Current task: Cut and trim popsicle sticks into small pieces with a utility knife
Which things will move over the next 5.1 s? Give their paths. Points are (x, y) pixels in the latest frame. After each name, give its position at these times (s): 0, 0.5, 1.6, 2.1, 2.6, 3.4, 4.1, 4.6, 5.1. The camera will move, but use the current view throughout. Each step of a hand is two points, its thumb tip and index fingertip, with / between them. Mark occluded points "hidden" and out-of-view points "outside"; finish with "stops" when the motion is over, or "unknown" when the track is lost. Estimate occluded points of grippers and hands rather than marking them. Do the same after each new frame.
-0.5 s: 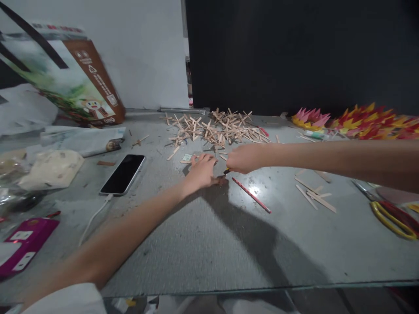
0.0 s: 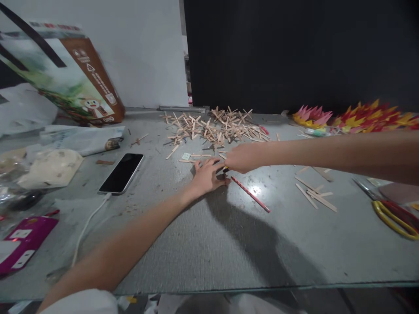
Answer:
yellow and black utility knife: (225, 168) (224, 169) (225, 168) (222, 169) (220, 171) (240, 163) (253, 179) stops
short wooden popsicle stick: (226, 179) (224, 179) (224, 178) (223, 178) (223, 178) (221, 172) (236, 165) stops
left hand: (230, 181)/(228, 166) (226, 183)/(226, 169) (228, 183)/(227, 168) (226, 183)/(225, 169) (226, 182)/(226, 166) (227, 181)/(224, 166) (244, 170)/(233, 156) (241, 171)/(232, 159) (239, 172)/(230, 156)
right hand: (237, 165)/(233, 170) (230, 168)/(232, 169) (233, 168)/(236, 170) (228, 168)/(232, 170) (231, 166)/(220, 169) (238, 166)/(238, 167) (255, 185)/(248, 170) stops

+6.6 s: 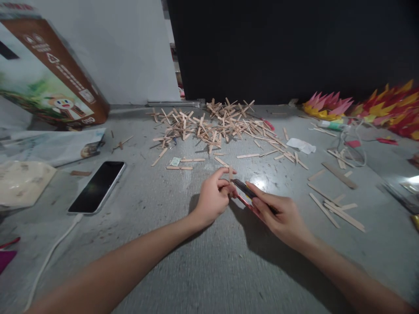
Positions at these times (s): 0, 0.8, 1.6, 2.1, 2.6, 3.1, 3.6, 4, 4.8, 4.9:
yellow and black utility knife: (251, 195) (254, 194) (257, 202) (254, 205) (253, 199) (261, 201) (271, 191) (273, 187) (252, 198) (252, 197)
short wooden popsicle stick: (231, 176) (233, 177) (240, 182) (244, 186) (246, 183) (230, 174) (232, 176) (233, 176) (229, 174) (229, 174)
left hand: (231, 188)/(236, 175) (235, 188)/(238, 173) (244, 197)/(239, 190) (247, 208)/(244, 196) (245, 204)/(243, 195) (241, 183)/(229, 182) (241, 181)/(229, 181) (241, 182)/(230, 182) (236, 180)/(229, 178) (236, 182)/(229, 179)
right hand: (255, 201)/(245, 185) (258, 201)/(246, 184) (255, 199)/(244, 188) (259, 201)/(243, 192) (253, 200)/(244, 195) (249, 198)/(248, 195) (256, 187)/(258, 192) (259, 185)/(262, 190) (249, 204)/(242, 187) (249, 204)/(242, 187)

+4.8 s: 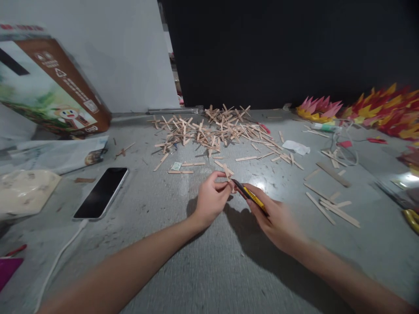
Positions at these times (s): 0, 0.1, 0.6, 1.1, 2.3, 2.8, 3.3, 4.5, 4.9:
yellow and black utility knife: (251, 198) (251, 197) (250, 200) (247, 197) (248, 200) (246, 197) (247, 199) (271, 190) (265, 182)
short wooden popsicle stick: (228, 176) (229, 176) (229, 176) (231, 177) (231, 179) (231, 179) (231, 180) (251, 197) (235, 176)
left hand: (236, 181)/(229, 180) (236, 183)/(228, 181) (236, 183)/(229, 179) (236, 185)/(231, 179) (237, 184)/(234, 178) (240, 183)/(235, 178) (236, 184)/(234, 178) (256, 204)/(249, 205) (235, 180)/(238, 185)
right hand: (249, 204)/(242, 188) (249, 204)/(241, 188) (247, 204)/(240, 187) (250, 207)/(241, 185) (246, 207)/(239, 190) (248, 209)/(239, 189) (242, 206)/(236, 194) (253, 191)/(252, 194) (266, 188)/(262, 180)

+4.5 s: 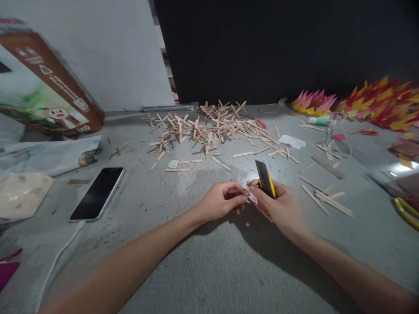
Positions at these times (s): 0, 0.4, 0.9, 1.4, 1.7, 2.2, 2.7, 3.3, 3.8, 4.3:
yellow and black utility knife: (267, 184) (261, 177) (251, 187) (249, 189) (249, 190) (253, 202) (253, 207) (263, 186) (251, 196) (250, 192)
short wooden popsicle stick: (247, 192) (232, 171) (231, 173) (231, 171) (231, 172) (231, 174) (230, 174) (234, 175) (245, 181) (245, 181)
left hand: (253, 199)/(246, 200) (232, 176)/(235, 181) (234, 178)/(235, 184) (237, 182)/(234, 171) (237, 181)/(234, 171) (238, 180)/(233, 172) (236, 180)/(231, 172) (241, 183)/(235, 177) (246, 201)/(242, 190) (248, 197)/(243, 190)
right hand: (250, 186)/(249, 189) (262, 182)/(259, 175) (253, 193)/(244, 182) (250, 194)/(242, 183) (249, 194)/(241, 183) (249, 191)/(242, 199) (246, 192)/(244, 200) (256, 185)/(256, 191) (255, 194)/(242, 188) (250, 192)/(244, 188)

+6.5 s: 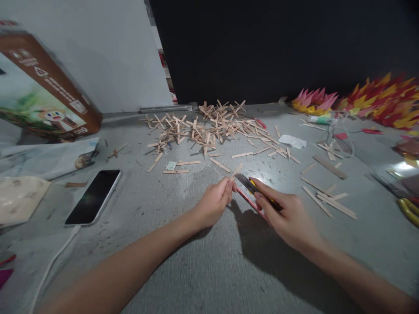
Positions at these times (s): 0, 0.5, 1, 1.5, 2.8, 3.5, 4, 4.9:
yellow and black utility knife: (255, 189) (253, 192) (250, 206) (248, 202) stops
short wooden popsicle stick: (236, 173) (235, 174) (233, 171) (225, 167) (232, 167) (233, 167) (234, 168) (231, 173)
left hand: (233, 182)/(234, 194) (231, 190)/(232, 195) (232, 182)/(232, 193) (225, 173)/(227, 186) (231, 180)/(232, 178) (231, 181)/(232, 180) (230, 179)/(231, 183) (229, 176)/(228, 182)
right hand: (256, 197)/(249, 181) (252, 196)/(245, 184) (244, 198)/(236, 197) (247, 199)/(238, 193) (249, 195)/(240, 182) (248, 196)/(238, 182) stops

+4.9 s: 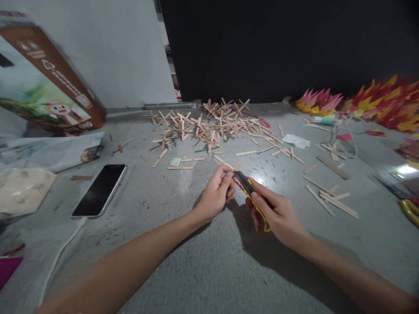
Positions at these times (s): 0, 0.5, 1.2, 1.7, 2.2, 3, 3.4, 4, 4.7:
yellow and black utility knife: (253, 197) (257, 191) (261, 189) (257, 189) (254, 194) (253, 199) (253, 200) (252, 204) (252, 197)
left hand: (235, 172)/(233, 178) (235, 171)/(231, 186) (234, 171)/(233, 187) (236, 178)/(234, 191) (233, 185)/(231, 193) (234, 178)/(231, 191) (235, 173)/(231, 191) stops
right hand: (251, 194)/(243, 178) (257, 193)/(248, 177) (260, 194)/(253, 175) (259, 195)/(250, 177) (256, 198)/(248, 178) (251, 193)/(244, 179) stops

